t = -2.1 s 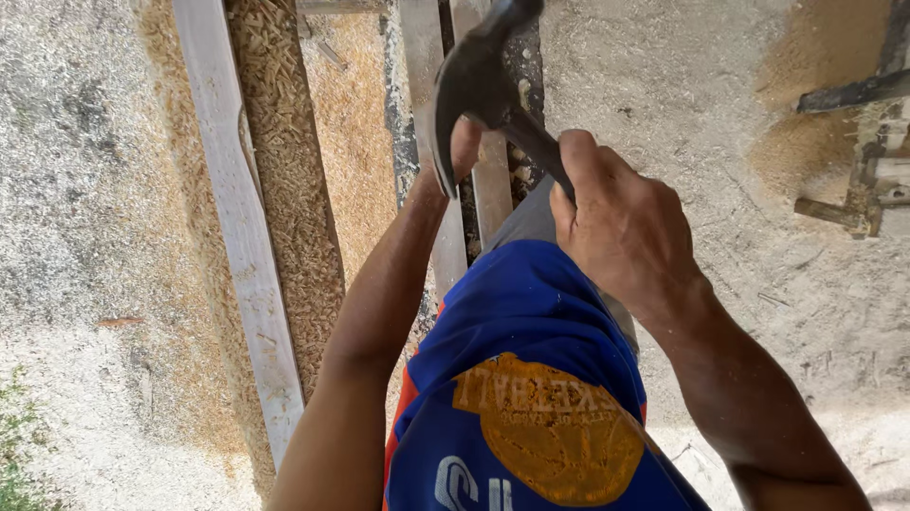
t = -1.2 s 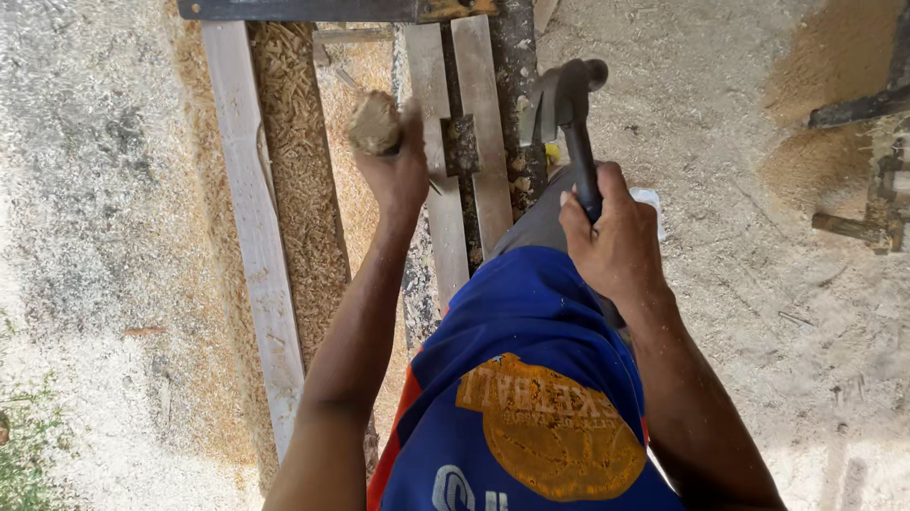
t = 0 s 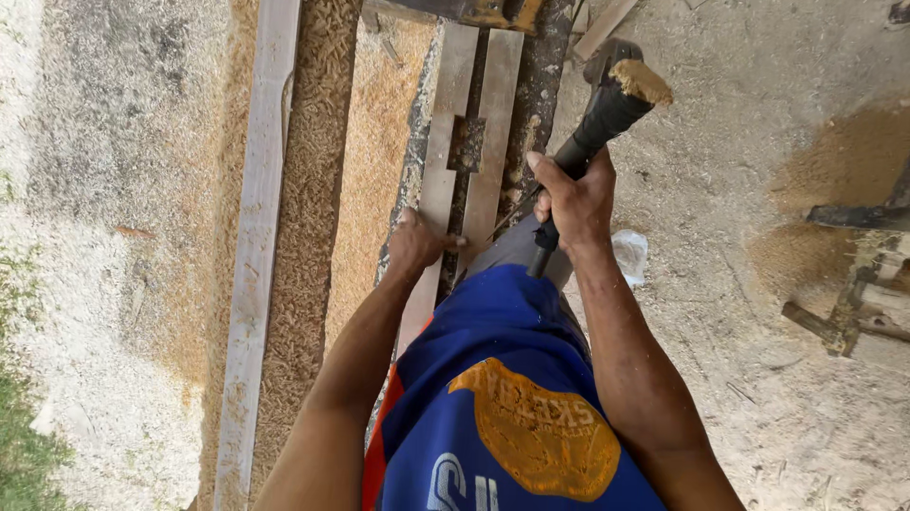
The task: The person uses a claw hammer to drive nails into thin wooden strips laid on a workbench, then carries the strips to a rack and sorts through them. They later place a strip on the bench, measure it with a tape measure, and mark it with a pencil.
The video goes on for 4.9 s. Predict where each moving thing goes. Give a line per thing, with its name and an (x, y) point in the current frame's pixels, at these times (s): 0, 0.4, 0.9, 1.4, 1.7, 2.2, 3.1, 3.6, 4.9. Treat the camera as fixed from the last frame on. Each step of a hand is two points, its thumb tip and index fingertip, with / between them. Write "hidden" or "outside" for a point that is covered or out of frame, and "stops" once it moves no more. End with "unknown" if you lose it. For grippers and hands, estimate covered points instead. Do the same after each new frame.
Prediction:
black claw hammer: (572, 163) (574, 150) (556, 164) (553, 170) (563, 173) (571, 175) (593, 173) (599, 155) (490, 172)
chisel with black-wrapped wooden handle: (597, 128) (593, 113) (566, 120) (566, 130) (576, 136) (583, 142) (605, 140) (610, 127) (395, 104)
notched wooden strip: (424, 277) (426, 289) (427, 257) (406, 267) (423, 283) (399, 209) stops
notched wooden strip: (476, 234) (476, 234) (476, 234) (476, 234) (476, 234) (464, 296) (480, 282) (433, 188) (433, 188)
left hand: (462, 243)/(407, 221) (462, 243)/(407, 217) (444, 245)/(434, 247) (438, 251)/(407, 254) (476, 249)/(435, 236) (503, 260)/(475, 242) (498, 290)/(469, 280) (514, 141)/(507, 142) (432, 104)/(428, 98)
right hand: (531, 159)/(557, 156) (533, 157)/(556, 142) (515, 174)/(537, 157) (518, 179)/(536, 156) (528, 183)/(549, 165) (539, 192)/(554, 168) (558, 188)/(575, 168) (556, 178)/(573, 162) (476, 182)/(480, 190)

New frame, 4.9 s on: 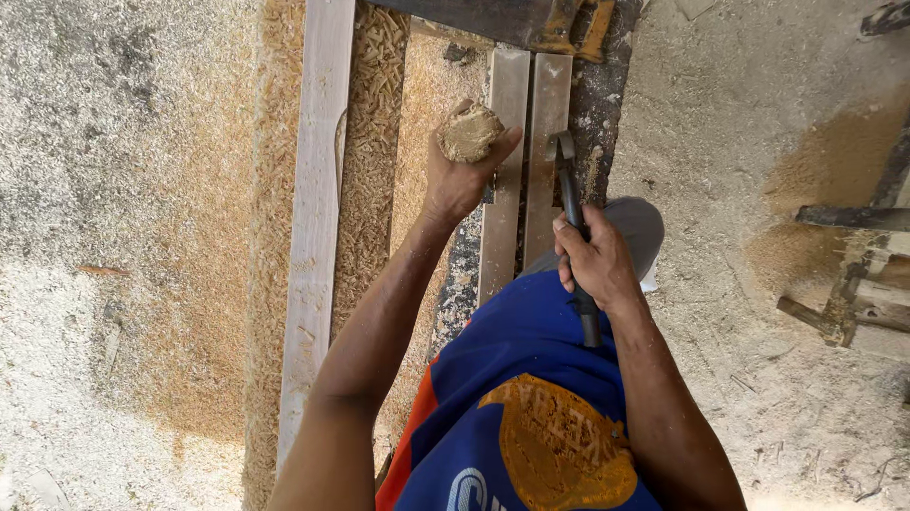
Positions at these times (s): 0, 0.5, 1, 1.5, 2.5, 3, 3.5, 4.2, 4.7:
black claw hammer: (573, 210) (581, 209) (585, 201) (553, 123) (564, 158) (557, 156) (550, 170) (554, 176) (552, 178)
chisel with black-wrapped wooden handle: (471, 139) (476, 131) (474, 130) (485, 130) (448, 142) (452, 140) (455, 167) (441, 165) (442, 160)
left hand: (521, 141)/(505, 131) (518, 132)/(507, 110) (517, 136)/(500, 114) (516, 148)/(522, 129) (481, 133)/(485, 142) (488, 134)/(495, 136) (507, 160)/(505, 163) (477, 147)/(484, 162) (476, 140)/(496, 138)
right hand: (559, 222)/(558, 229) (565, 225)/(565, 233) (567, 224)/(571, 231) (586, 207)/(601, 167) (588, 222)/(602, 193) (582, 219)/(595, 188) (580, 235)/(591, 206) (583, 242)/(594, 213) (581, 241)/(589, 214)

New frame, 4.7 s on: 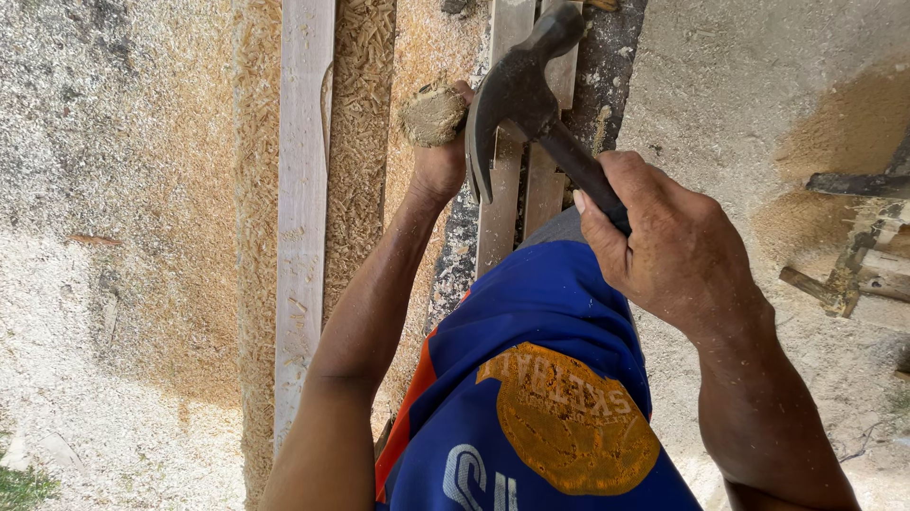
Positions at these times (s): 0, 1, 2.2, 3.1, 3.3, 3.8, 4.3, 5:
black claw hammer: (552, 135) (526, 148) (627, 132) (613, 98) (673, 88) (661, 139) (553, 76) (333, 188)
chisel with black-wrapped wooden handle: (435, 119) hidden (458, 100) (482, 100) (544, 106) (598, 78) (479, 125) (301, 165)
left hand: (471, 97)/(494, 95) (502, 134)/(513, 102) (510, 102)/(495, 118) (512, 106)/(485, 94) (574, 125)/(555, 81) (626, 82)/(605, 50) (514, 56)/(472, 62) (338, 147)/(315, 127)
right hand: (582, 206)/(592, 175) (562, 207)/(573, 162) (633, 204)/(648, 182) (651, 182)/(670, 154) (662, 145)/(689, 141) (645, 156)/(646, 159) (544, 94)/(554, 83) (366, 209)/(375, 176)

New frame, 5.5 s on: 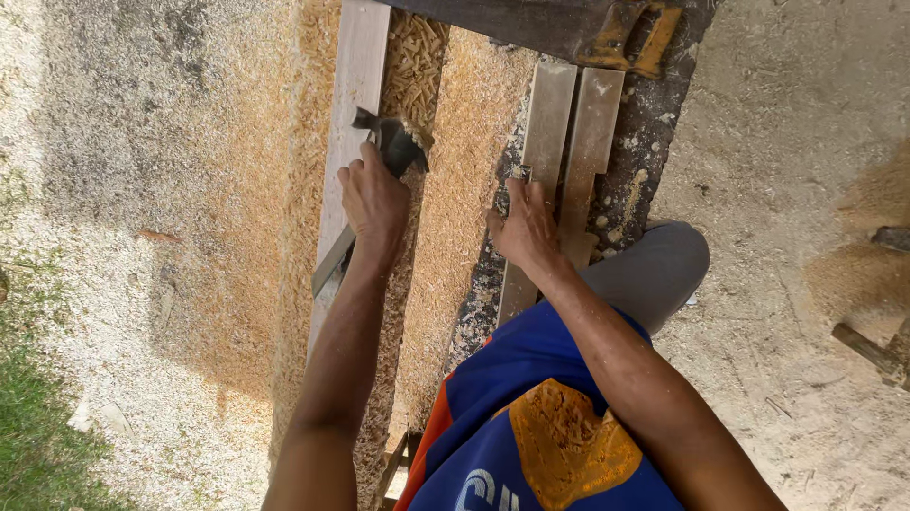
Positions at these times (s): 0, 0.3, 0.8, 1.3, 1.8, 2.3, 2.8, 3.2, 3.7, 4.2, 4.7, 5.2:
black claw hammer: (381, 168) (380, 163) (367, 168) (369, 173) (464, 218) (902, 277) outside outside outside outside outside outside
chisel with black-wrapped wooden handle: (364, 206) (363, 203) (342, 213) (344, 212) (460, 200) (887, 264) outside outside outside outside outside outside
left hand: (387, 177)/(372, 156) (392, 177)/(368, 161) (401, 169)/(344, 151) (391, 192)/(350, 173) (478, 203)/(459, 193) (749, 230)/(712, 203) outside outside outside outside outside outside
right hand: (485, 215)/(510, 179) (473, 206)/(493, 176) (466, 205)/(476, 184) (499, 219)/(511, 201) (510, 182)/(501, 184) (719, 254)/(720, 160) (903, 337)/outside outside outside outside outside outside

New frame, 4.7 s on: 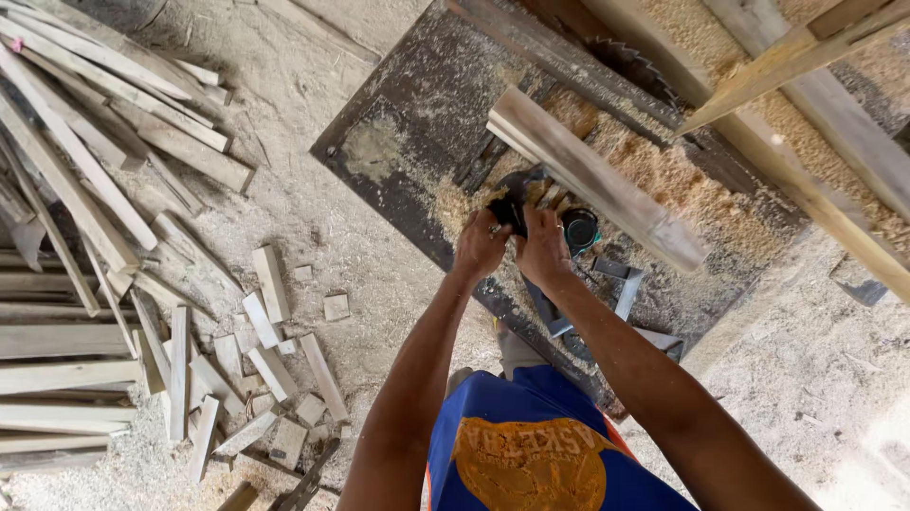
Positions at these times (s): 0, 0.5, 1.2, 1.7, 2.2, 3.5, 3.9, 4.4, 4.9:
black claw hammer: (522, 220) (532, 231) (545, 258) stops
chisel with black-wrapped wooden handle: (509, 227) (520, 247) (542, 280) stops
left hand: (509, 226)/(500, 216) (520, 240)/(495, 233) (354, 491)/(340, 484) outside outside outside outside outside outside
right hand: (518, 238)/(527, 205) (538, 265)/(552, 247) outside/(361, 498) outside outside outside outside outside outside

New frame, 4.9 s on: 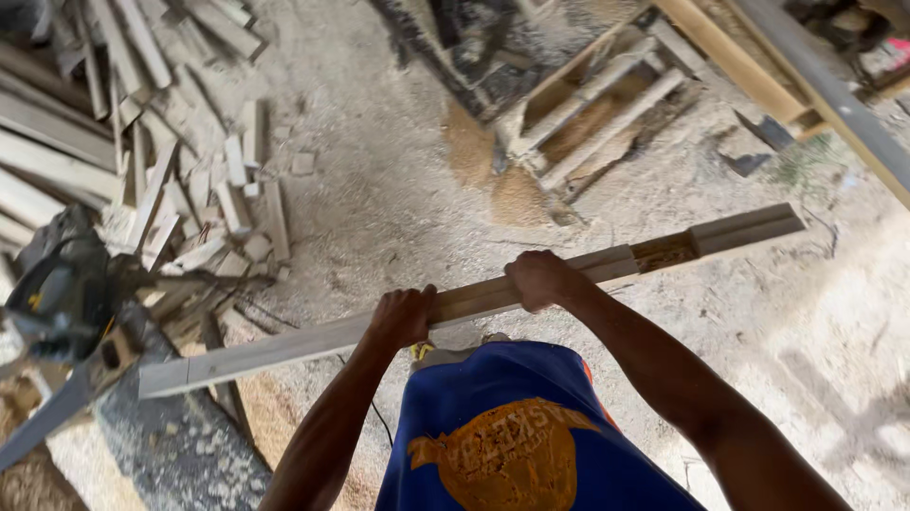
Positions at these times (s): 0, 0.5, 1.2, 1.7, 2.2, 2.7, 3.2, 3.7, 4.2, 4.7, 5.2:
notched wooden strip: (476, 294) (606, 230) (609, 57) outside outside (620, 10) stops
notched wooden strip: (478, 305) (607, 231) (605, 49) outside outside (617, 13) stops
long narrow grey plank: (832, 99) (832, 99) (832, 99) (832, 99) outside (714, 11) outside outside outside outside outside
wide sawdust-covered board: (739, 60) (739, 60) (739, 60) (739, 60) (739, 60) outside outside outside outside outside outside
left hand: (424, 325)/(427, 300) (562, 236)/(575, 218) (599, 98)/(609, 89) (593, 33)/(584, 3) (637, 53)/(613, 55) (770, 92)/(696, 123) (771, 86)/(708, 95) (752, 89)/(688, 117) (765, 76)/(703, 105) (770, 76)/(726, 111) (745, 98)/(708, 129)
right hand: (535, 301)/(524, 286) (658, 299)/(655, 268) (654, 182)/(681, 161) (610, 84)/(630, 66) (703, 52)/(715, 34) (765, 179)/(780, 114) (826, 94)/(836, 64) (784, 42)/outside (767, 30)/(782, 3) (785, 69)/(806, 42) (761, 93)/(784, 72)

